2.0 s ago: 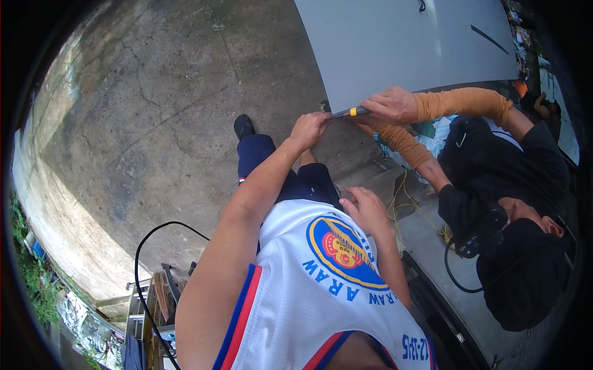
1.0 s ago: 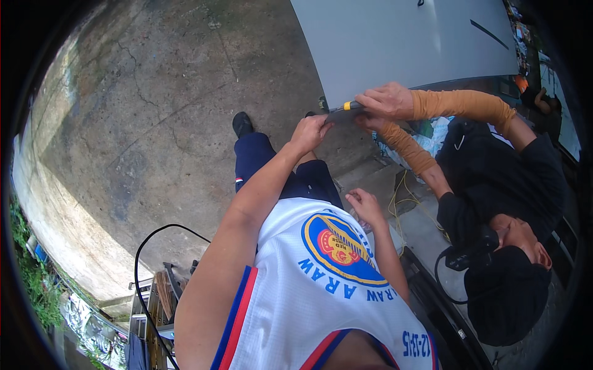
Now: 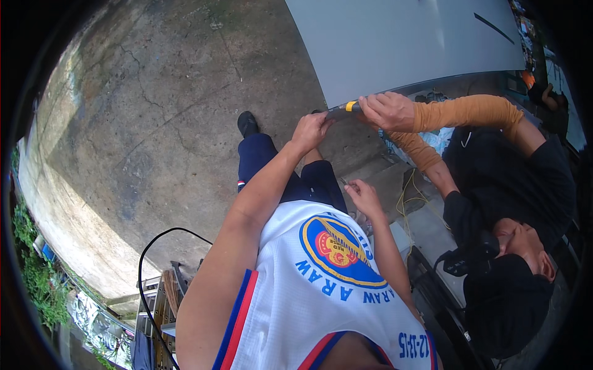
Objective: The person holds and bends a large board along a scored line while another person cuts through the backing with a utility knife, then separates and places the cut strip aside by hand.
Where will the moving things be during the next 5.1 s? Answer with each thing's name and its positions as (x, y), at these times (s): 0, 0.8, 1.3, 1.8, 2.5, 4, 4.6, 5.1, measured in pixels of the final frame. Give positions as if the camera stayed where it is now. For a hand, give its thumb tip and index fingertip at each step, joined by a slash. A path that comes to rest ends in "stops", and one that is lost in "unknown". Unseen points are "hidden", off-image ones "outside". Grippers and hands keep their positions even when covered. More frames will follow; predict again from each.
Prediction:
long narrow gray board strip: (341, 114) (360, 107) (370, 102) (377, 100) (395, 92) (417, 87) (437, 84) (442, 80)
left hand: (332, 122)/(332, 116) (330, 124)/(328, 120) (327, 127)/(326, 125) (327, 129)/(326, 126) (366, 121)/(351, 105) (343, 122)/(339, 122) (422, 109)/(418, 90) (420, 90)/(418, 88)
right hand: (347, 187)/(351, 183) (342, 181)/(346, 178) (354, 137)/(344, 139) (353, 115)/(343, 105) (347, 111)/(334, 101) (435, 85)/(421, 74) (433, 84)/(416, 73) (438, 86)/(419, 77)

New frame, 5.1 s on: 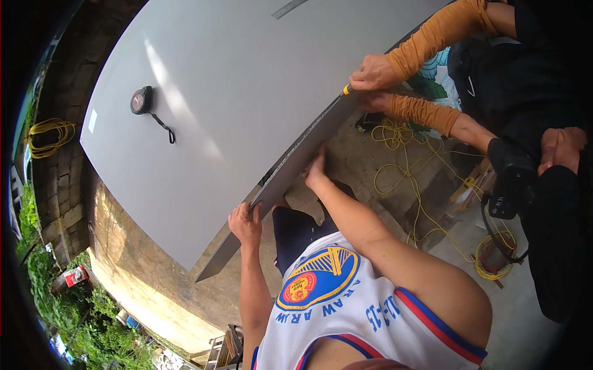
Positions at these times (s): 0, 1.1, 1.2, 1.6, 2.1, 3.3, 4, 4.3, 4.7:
long narrow gray board strip: (320, 137) (347, 110) (349, 110) (360, 98) (363, 95) (384, 70) (386, 69) stops
left hand: (259, 203)/(251, 207) (284, 191)/(266, 185) (289, 184)/(268, 180) (294, 173)/(279, 181) (290, 172)/(279, 185) (280, 176)/(270, 187) stops
right hand: (327, 142)/(307, 143) (366, 98)/(342, 98) (366, 100)/(341, 100) (366, 103)/(341, 107) (392, 85)/(373, 87) (403, 59)/(384, 60) stops

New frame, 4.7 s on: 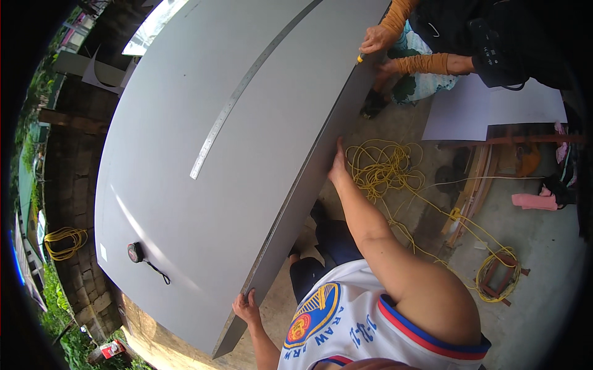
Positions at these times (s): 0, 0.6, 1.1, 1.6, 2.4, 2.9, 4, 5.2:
long narrow gray board strip: (322, 157) (324, 156) (325, 155) (327, 153) (325, 154) (326, 147) (349, 109) (353, 104)
left hand: (252, 290)/(247, 299) (252, 290)/(247, 301) (252, 290)/(247, 301) (253, 291)/(247, 302) (270, 279)/(252, 277) (268, 267)/(260, 275) (264, 276)/(257, 284) (264, 276)/(256, 282)

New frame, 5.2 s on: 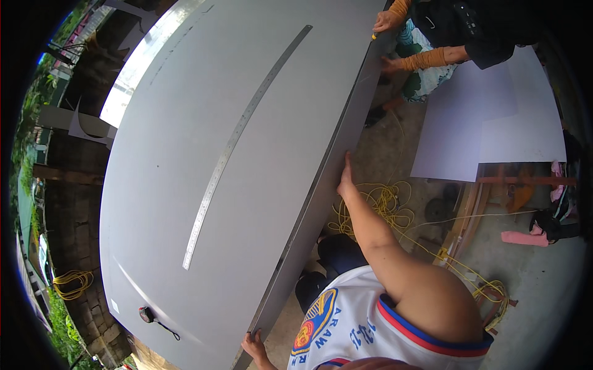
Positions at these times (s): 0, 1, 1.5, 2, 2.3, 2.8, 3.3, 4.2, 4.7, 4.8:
long narrow gray board strip: (331, 173) (332, 165) (334, 162) (333, 161) (334, 160) (336, 161) (338, 160) (342, 171) (339, 182) (337, 188)
left hand: (259, 331)/(252, 336) (259, 331)/(249, 334) (259, 331)/(254, 332) (259, 331)/(253, 332) (259, 331)/(252, 332) (259, 330)/(250, 333) (258, 330)/(251, 335) (264, 337)/(256, 342) (260, 340)/(255, 349) (253, 340)/(252, 350)
right hand: (348, 151)/(338, 159) (346, 152)/(339, 160) (347, 153)/(336, 159) (347, 152)/(335, 159) (347, 152)/(337, 160) (347, 152)/(337, 161) (348, 154)/(339, 161) (357, 158)/(340, 161) (362, 166)/(346, 168) (360, 170)/(350, 170)

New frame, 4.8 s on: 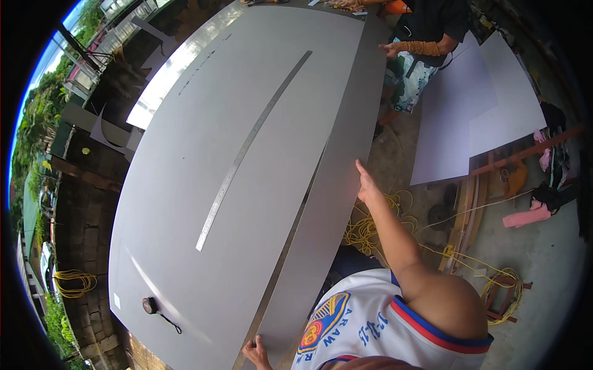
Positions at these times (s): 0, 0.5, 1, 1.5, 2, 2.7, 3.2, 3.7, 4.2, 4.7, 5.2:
long narrow gray board strip: (337, 176) (309, 184) (279, 187) (229, 213) (214, 231) (169, 243) (146, 206) (151, 205) stops
left hand: (259, 336)/(257, 349) (233, 353)/(238, 362) (242, 363)/outside (202, 341)/(211, 354) (177, 290)/(187, 309) (189, 348)/(187, 354) outside outside (284, 369)/(293, 369) (240, 360)/(248, 352) outside
right hand: (356, 159)/(348, 164) (328, 188)/(322, 184) (311, 191)/(294, 191) (267, 194)/(267, 196) (214, 285)/(216, 285) (152, 258)/(151, 261) (138, 213)/(137, 217) (138, 209)/(137, 213) (141, 299)/(146, 288) outside outside

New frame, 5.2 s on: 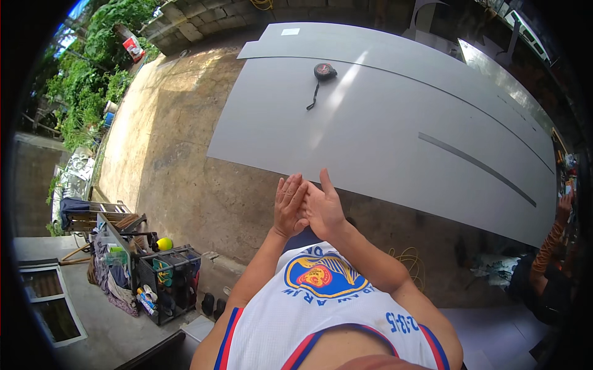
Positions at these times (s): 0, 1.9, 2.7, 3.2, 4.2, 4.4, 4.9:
long narrow gray board strip: (403, 65) (403, 65) (403, 65) (403, 65) (348, 34) (365, 46) (375, 58)
left hand: (311, 210)/(303, 182) (62, 154)/(61, 151) (93, 70)/(92, 73) (170, 40)/(173, 38) (254, 21)/(254, 23) (257, 26)/(258, 28) (299, 19)/(302, 21)
right hand: (328, 173)/(295, 180) (94, 104)/(101, 106) (177, 72)/(175, 71) (220, 43)/(221, 43) (247, 65)/(245, 76) (248, 67)/(246, 77) (243, 73)/(242, 78)

